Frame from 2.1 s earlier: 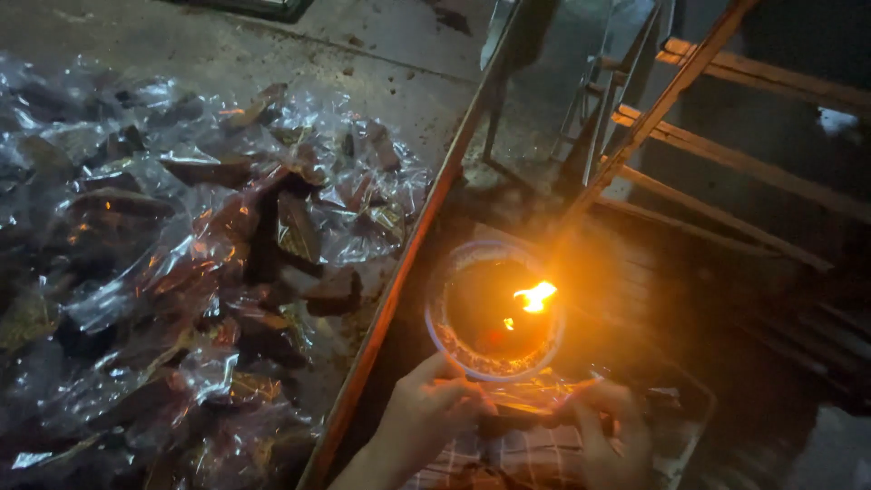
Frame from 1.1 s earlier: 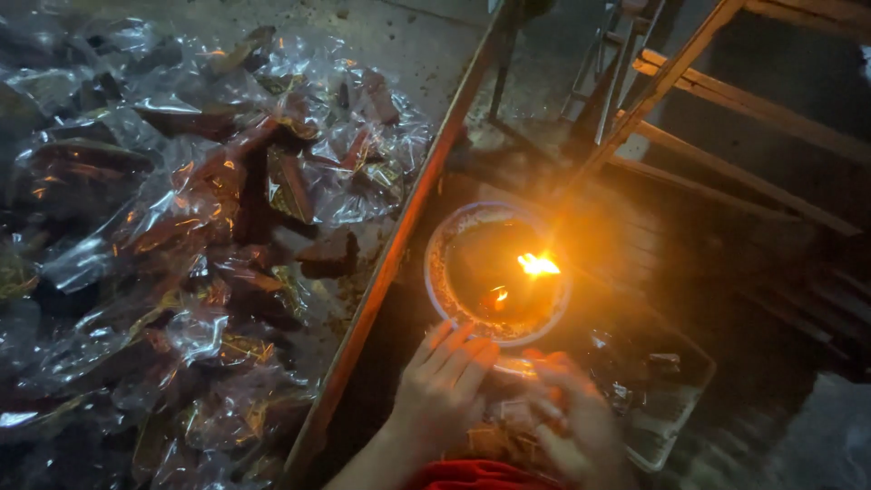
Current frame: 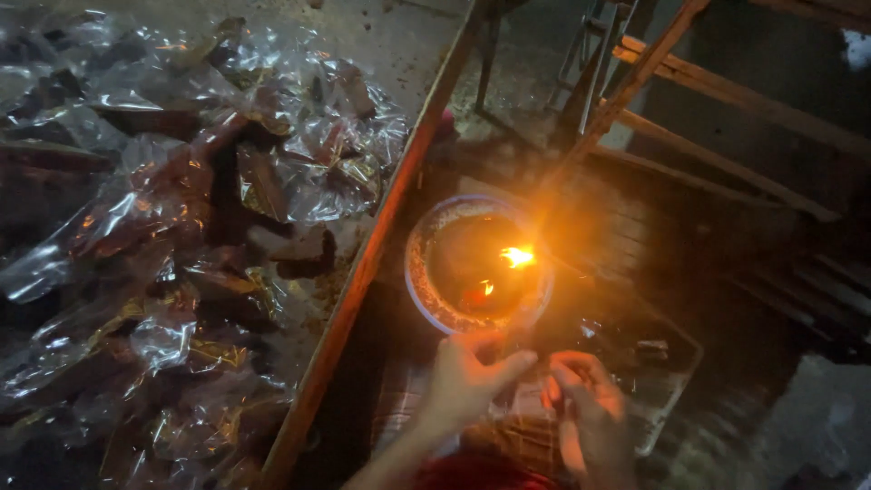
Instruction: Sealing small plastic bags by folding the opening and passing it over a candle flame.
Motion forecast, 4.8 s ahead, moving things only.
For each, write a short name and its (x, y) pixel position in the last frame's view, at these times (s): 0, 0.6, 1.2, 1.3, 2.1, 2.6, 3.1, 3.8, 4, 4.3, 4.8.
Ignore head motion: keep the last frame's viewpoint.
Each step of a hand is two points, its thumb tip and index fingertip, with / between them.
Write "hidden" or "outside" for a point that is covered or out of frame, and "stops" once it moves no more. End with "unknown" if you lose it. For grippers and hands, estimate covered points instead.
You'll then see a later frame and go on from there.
clear plastic bag with brown wedge: (509, 365) (497, 389) (519, 427) (532, 442) hidden hidden hidden hidden hidden hidden hidden
clear plastic bag with brown wedge: (136, 229) (136, 229) (136, 229) (136, 229) (123, 224) (491, 341) (471, 376) (509, 373) (500, 377) (482, 362) (470, 365)
left hand: (528, 355)/(516, 370) (524, 418)/(506, 356) (527, 420)/(543, 386) (519, 446)/(562, 397) (142, 233)/(96, 189) (462, 342)/(491, 345) (480, 406)/(477, 359) (469, 386)/(467, 377) (469, 369)/(461, 367) (449, 356)/(449, 358) (432, 345)/(442, 335)
right hand: (559, 368)/(554, 364) (528, 396)/(526, 406) (520, 412)/(515, 385) (538, 407)/(527, 394) (583, 376)/(593, 370) (491, 400)/(501, 364) (541, 381)/(527, 377) (535, 384)/(540, 362) (546, 363)/(562, 338) (514, 381)/(523, 350) (513, 378)/(520, 388)

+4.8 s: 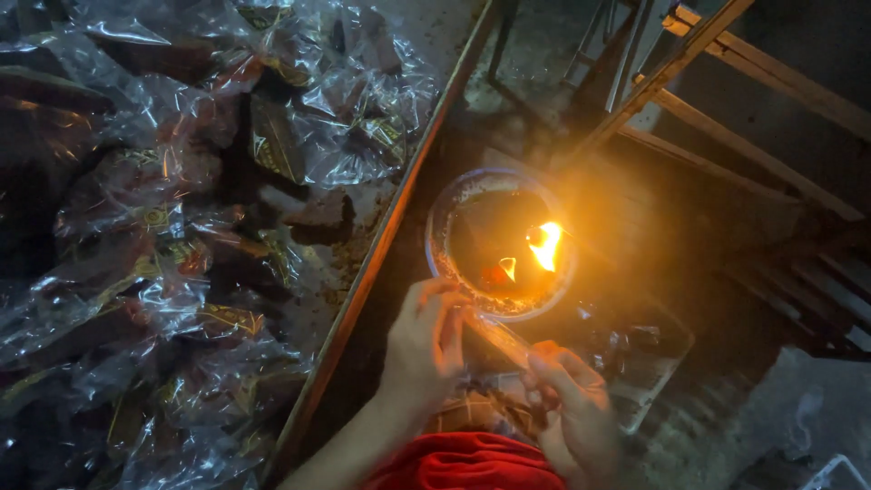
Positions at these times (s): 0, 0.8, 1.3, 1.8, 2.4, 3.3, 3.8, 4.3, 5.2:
clear plastic bag with brown wedge: (493, 343) (526, 287) (534, 284) (546, 359) (542, 378) hidden hidden hidden hidden
clear plastic bag with brown wedge: (276, 139) (276, 139) (276, 139) (276, 139) (276, 139) (276, 139) (276, 139) (279, 129) (519, 373)
left hand: (459, 320)/(470, 311) (543, 280)/(540, 307) (555, 284)/(538, 300) (567, 370)/(542, 385) (544, 380)/(555, 328) (357, 284)/(376, 282) (283, 260)/(283, 215) (305, 155)/(280, 157) (498, 347)/(508, 367)
right hand: (533, 357)/(541, 368) (640, 360)/(643, 371) (617, 361)/(621, 376) (557, 349)/(553, 345) (548, 377)/(565, 375) (649, 354)/(670, 364) (592, 357)/(601, 358) (558, 373)/(561, 377) (562, 346)/(548, 355)

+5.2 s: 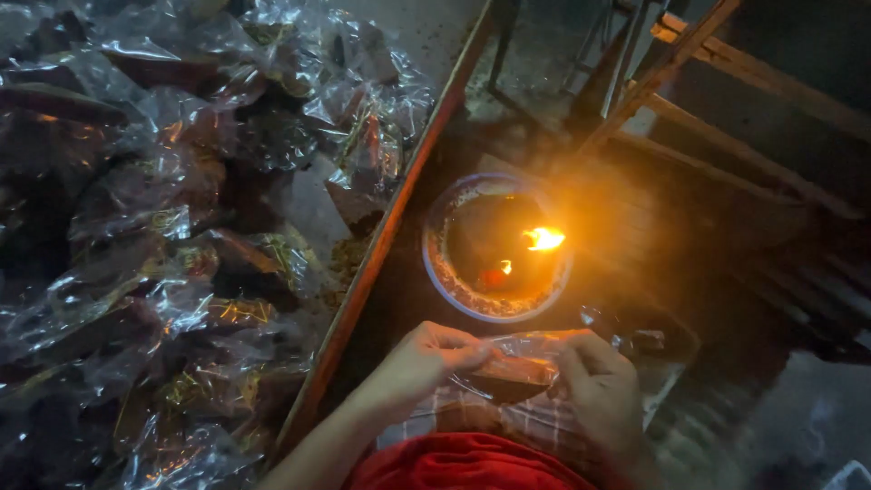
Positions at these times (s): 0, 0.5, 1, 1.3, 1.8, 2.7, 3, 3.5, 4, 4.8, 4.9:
clear plastic bag with brown wedge: (510, 370) (496, 387) (494, 393) (488, 371) (493, 353) (500, 333) (502, 294) (510, 276) (531, 346) (515, 373) (522, 380)
left hand: (489, 345)/(499, 365) (489, 369)/(482, 376) (477, 376)/(486, 371) (445, 348)/(462, 354) (479, 379)/(484, 324) (492, 347)/(490, 359) (507, 302)/(508, 320) (521, 280)/(522, 297) (545, 359)/(540, 348) (500, 388)/(533, 334) (512, 398)/(549, 353)
right hand: (554, 344)/(541, 353) (514, 383)/(512, 365) (522, 373)/(509, 368) (539, 365)/(526, 375) (529, 355)/(538, 345) (568, 339)/(573, 288) (593, 336)/(586, 306) (575, 345)/(568, 325) (547, 340)/(542, 340) (521, 362)/(530, 339) (512, 382)/(514, 357)

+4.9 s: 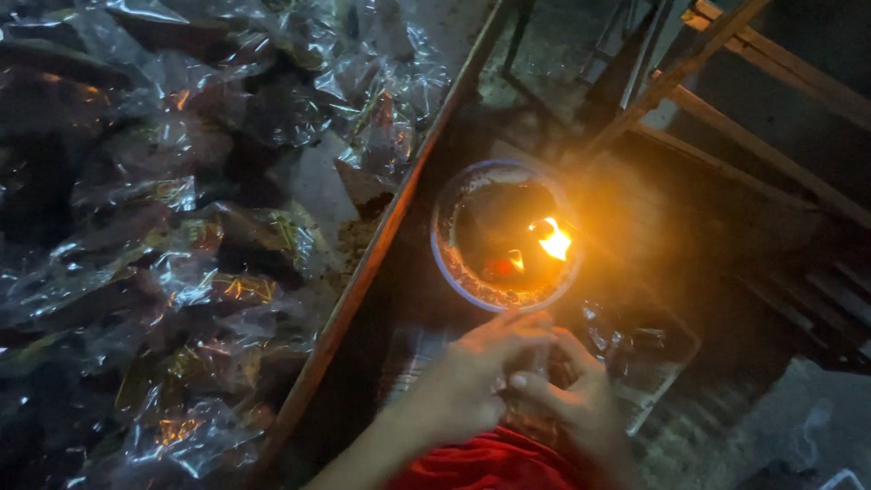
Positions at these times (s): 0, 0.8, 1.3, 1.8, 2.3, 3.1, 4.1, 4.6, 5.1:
clear plastic bag with brown wedge: (82, 313) (86, 287) (277, 281) (469, 353) (500, 339) (496, 368) (500, 352) (476, 332) (538, 274)
left hand: (516, 388)/(559, 344) (180, 249)/(171, 254) (222, 223)/(237, 227) (479, 306)/(495, 320) (492, 351)/(488, 308) (461, 344)/(479, 344) (471, 370)/(488, 330) (496, 340)/(493, 326) (543, 277)/(545, 288)
right hand: (518, 371)/(520, 347) (588, 355)/(603, 344) (515, 364)/(525, 347) (478, 408)/(465, 385) (532, 372)/(559, 302) (552, 375)/(528, 370) (537, 355)/(528, 349) (642, 343)/(647, 333) (576, 362)/(575, 360)

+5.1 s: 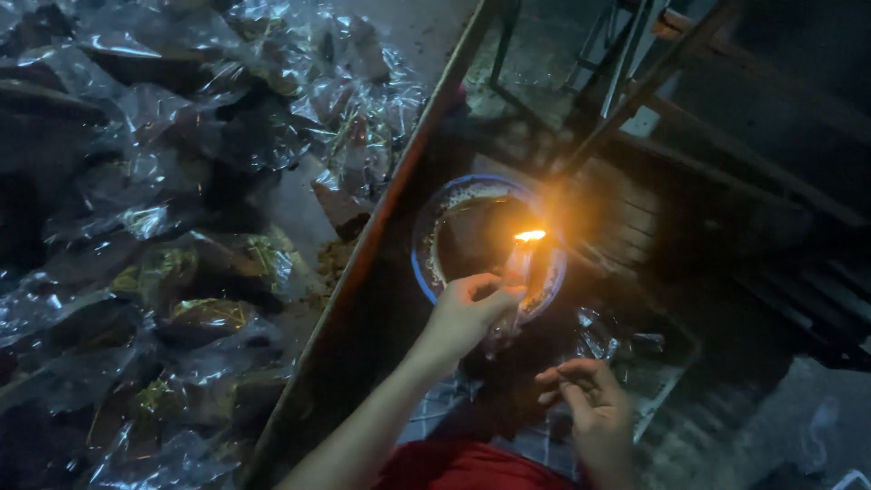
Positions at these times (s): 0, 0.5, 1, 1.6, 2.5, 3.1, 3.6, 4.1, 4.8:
clear plastic bag with brown wedge: (512, 293) (515, 294) (529, 353) (512, 383) hidden hidden hidden hidden hidden
clear plastic bag with brown wedge: (161, 120) (161, 120) (161, 120) (161, 120) (163, 124) (334, 286) (491, 376) (481, 391) (483, 420)
left hand: (517, 295)/(521, 307) (523, 286)/(515, 307) (537, 365)/(539, 351) (507, 405)/(518, 360) (221, 141)/(204, 83) (307, 212)/(332, 199) (468, 346)/(464, 301) (480, 376)/(478, 368) (474, 411)/(499, 392)
right hand: (561, 377)/(559, 376) (544, 387)/(536, 380) (552, 366)/(545, 356) (538, 399)/(551, 404) (615, 373)/(632, 375) (527, 374)/(528, 353) (568, 356)/(558, 361) (513, 403)/(518, 348) (517, 396)/(509, 396)

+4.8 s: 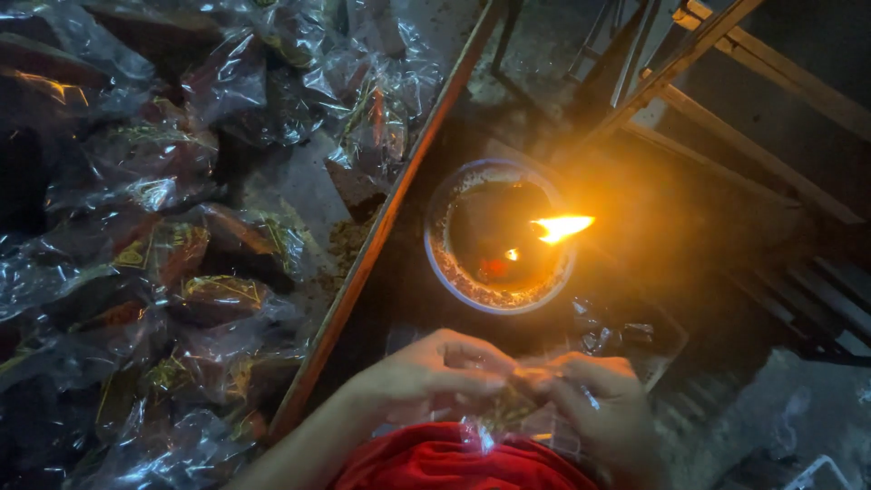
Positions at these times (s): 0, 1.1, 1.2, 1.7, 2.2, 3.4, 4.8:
clear plastic bag with brown wedge: (506, 403) (525, 362) (521, 354) (514, 343) (504, 338) (501, 327) (553, 329)
left hand: (500, 394)/(521, 376) (489, 365)/(508, 326) (493, 365)/(501, 329) (479, 334)/(494, 327) (477, 319)/(475, 324) (476, 325)/(475, 322) (563, 337)/(548, 356)
right hand: (536, 380)/(527, 380) (551, 366)/(541, 339) (557, 350)/(558, 334) (535, 350)/(537, 326) (567, 330)/(577, 332) (573, 348)/(593, 337) (568, 344)/(562, 333)

